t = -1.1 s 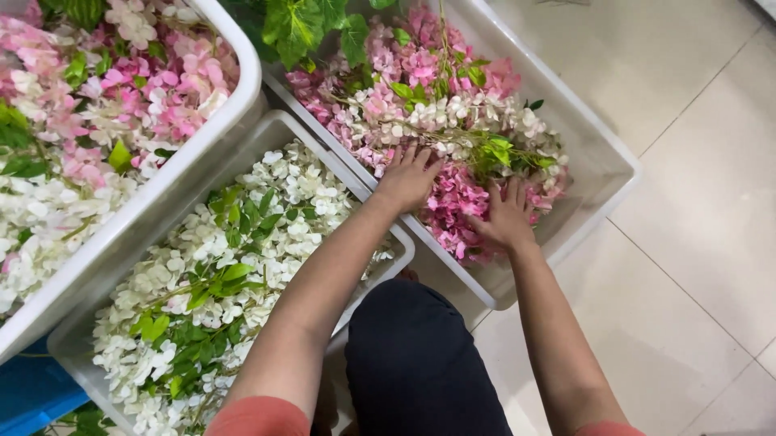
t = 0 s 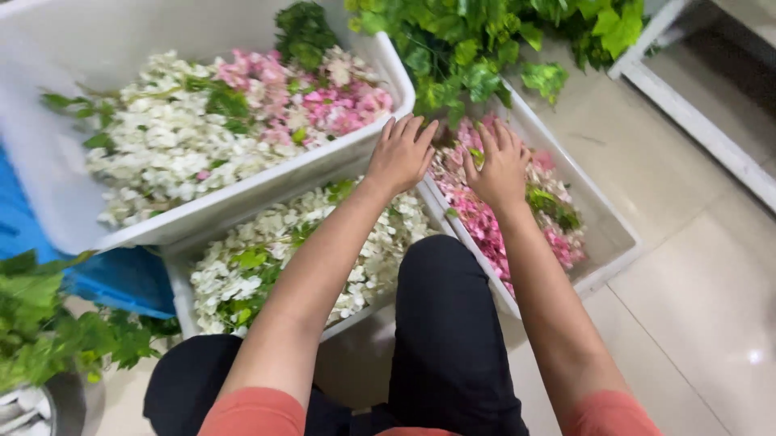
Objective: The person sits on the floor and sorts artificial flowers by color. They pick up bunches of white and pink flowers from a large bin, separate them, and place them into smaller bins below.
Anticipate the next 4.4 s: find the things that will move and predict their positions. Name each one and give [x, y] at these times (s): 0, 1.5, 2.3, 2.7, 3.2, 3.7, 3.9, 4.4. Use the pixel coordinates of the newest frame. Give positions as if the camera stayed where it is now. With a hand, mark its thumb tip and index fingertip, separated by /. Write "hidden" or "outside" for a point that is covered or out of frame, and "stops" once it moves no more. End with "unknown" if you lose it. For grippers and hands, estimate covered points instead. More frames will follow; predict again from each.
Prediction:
pink flower stem with green leaves: [249, 90] [249, 90] [222, 102] [245, 99] [231, 105] [221, 115] [258, 104] [299, 125]
left hand: [431, 148]/[435, 121] [254, 166]/[245, 152] [209, 164]/[224, 159] [303, 227]/[300, 238] [217, 178]/[239, 181] [213, 181]/[227, 182] [230, 184]/[241, 186] [238, 191]/[249, 194]
right hand: [465, 154]/[480, 126] [269, 137]/[273, 150] [248, 195]/[236, 195] [272, 174]/[268, 182] [280, 215]/[284, 219] [281, 254]/[284, 248] [299, 177]/[295, 163] [309, 143]/[305, 148]

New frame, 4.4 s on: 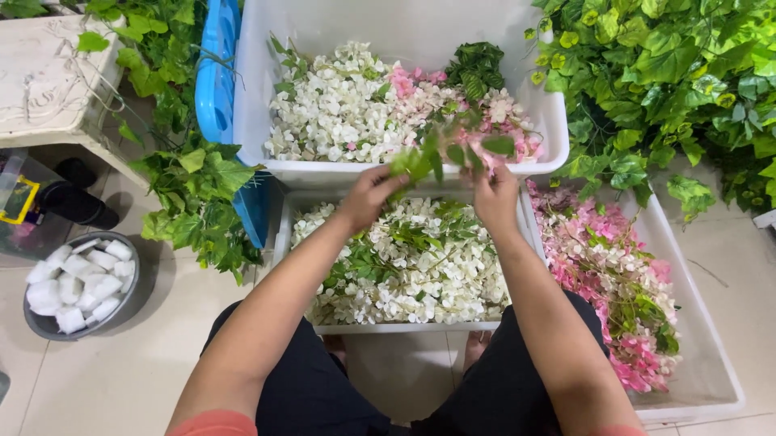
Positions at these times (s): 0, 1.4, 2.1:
pink flower stem with green leaves: [451, 145] [459, 156] [442, 168]
left hand: [410, 176]/[413, 182] [444, 226]/[443, 199] [410, 210]/[412, 197]
right hand: [479, 163]/[472, 166] [476, 134]/[498, 100] [426, 208]/[402, 169]

